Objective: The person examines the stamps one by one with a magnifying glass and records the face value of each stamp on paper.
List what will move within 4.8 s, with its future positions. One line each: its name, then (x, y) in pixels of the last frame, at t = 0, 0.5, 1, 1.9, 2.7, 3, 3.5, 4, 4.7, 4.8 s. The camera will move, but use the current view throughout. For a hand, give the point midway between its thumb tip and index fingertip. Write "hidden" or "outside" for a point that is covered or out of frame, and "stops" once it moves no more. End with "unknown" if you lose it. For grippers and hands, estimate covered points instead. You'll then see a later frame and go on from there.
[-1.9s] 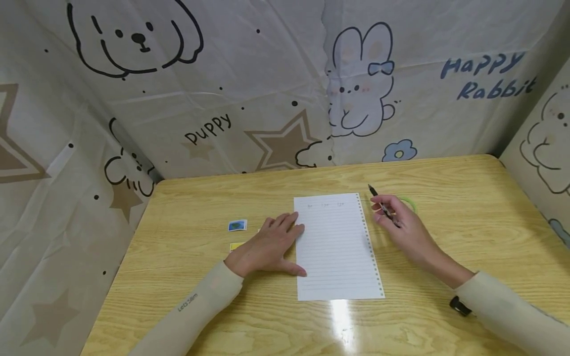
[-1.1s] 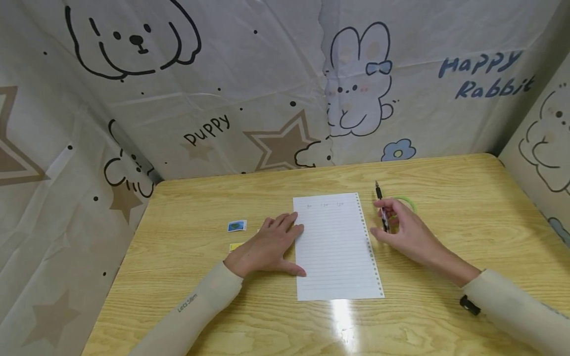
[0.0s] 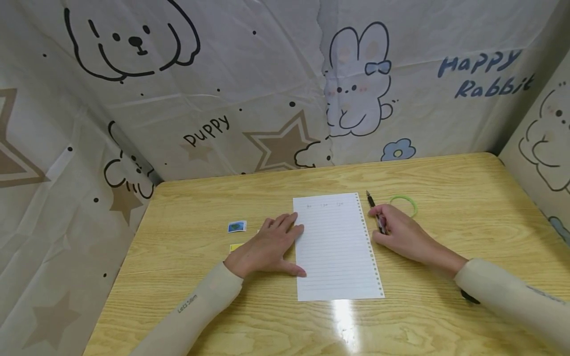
left hand: (303, 248) (303, 248) (302, 248) (303, 247) (300, 240) (292, 237) (280, 235) (269, 235) (265, 234) (264, 233)
right hand: (370, 222) (368, 222) (366, 223) (378, 212) (395, 211) (400, 214) (404, 219) (403, 220) stops

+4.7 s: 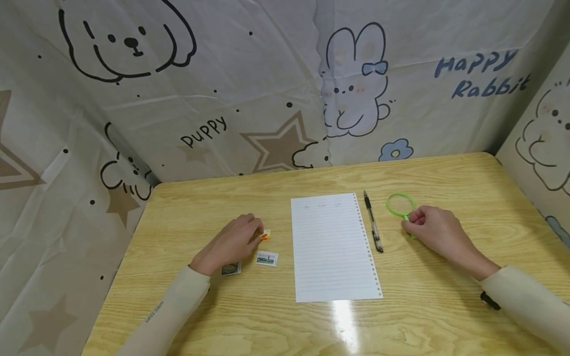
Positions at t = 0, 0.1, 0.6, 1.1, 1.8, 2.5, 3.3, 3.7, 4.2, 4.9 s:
green magnifying glass: (403, 212) (402, 212) (401, 210) (389, 211) (359, 213) (328, 215) (300, 222) (286, 231) (279, 238) (275, 238)
right hand: (403, 224) (403, 224) (404, 220) (392, 220) (366, 222) (336, 224) (309, 230) (298, 238) (290, 244) (287, 245)

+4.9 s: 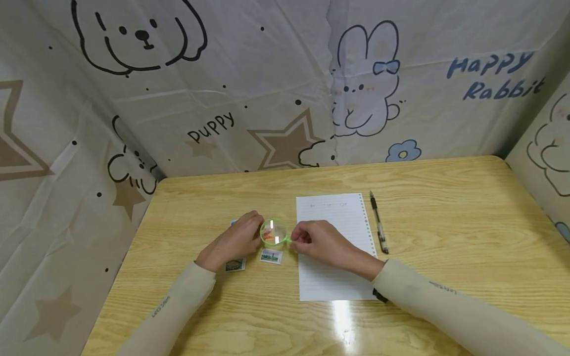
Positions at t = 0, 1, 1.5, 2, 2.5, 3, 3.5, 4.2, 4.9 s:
green magnifying glass: (281, 236) (313, 213) (337, 211) (358, 207) (378, 206) (394, 208) (407, 212) stops
left hand: (263, 232) (266, 234) (266, 234) (267, 234) (268, 233) (271, 232) (285, 237) (298, 244) (301, 249)
right hand: (293, 243) (320, 223) (342, 221) (362, 218) (379, 218) (393, 220) (406, 223) (410, 227) (410, 229)

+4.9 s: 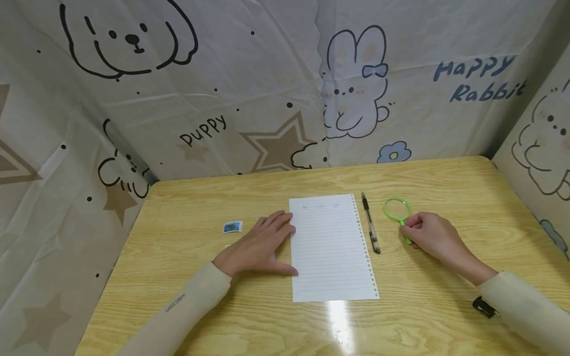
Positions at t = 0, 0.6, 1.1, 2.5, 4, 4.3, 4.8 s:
black pen: (371, 222) (371, 222) (371, 222) (368, 222) (374, 203) (389, 197) (383, 199)
right hand: (400, 229) (399, 229) (403, 214) (363, 217) (362, 206) (366, 201) (355, 205)

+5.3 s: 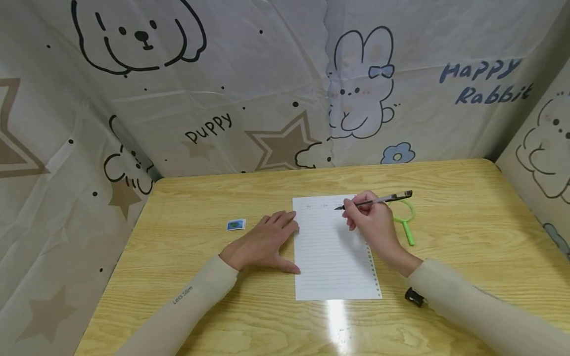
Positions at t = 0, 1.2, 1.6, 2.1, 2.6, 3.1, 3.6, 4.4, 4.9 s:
black pen: (374, 201) (338, 204) (335, 204) (335, 204) (336, 205) (337, 205) (337, 204) (341, 202) (343, 206)
right hand: (345, 203) (317, 208) (315, 209) (315, 208) (316, 208) (318, 209) (318, 209) (320, 201) (333, 200)

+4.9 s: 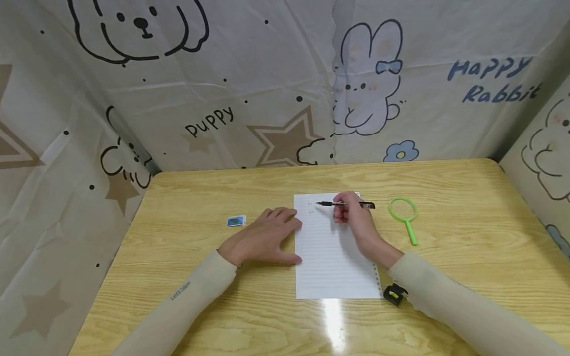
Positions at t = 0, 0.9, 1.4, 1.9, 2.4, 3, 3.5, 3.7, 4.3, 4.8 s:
black pen: (346, 205) (354, 207) (356, 211) (364, 214) (376, 216) (382, 216) (383, 217) (383, 217) (382, 220) (382, 222)
left hand: (300, 241) (285, 231) (275, 228) (266, 227) (256, 224) (244, 220) stops
right hand: (336, 198) (346, 201) (347, 205) (357, 210) (365, 215) (372, 217) (372, 219) (373, 220) stops

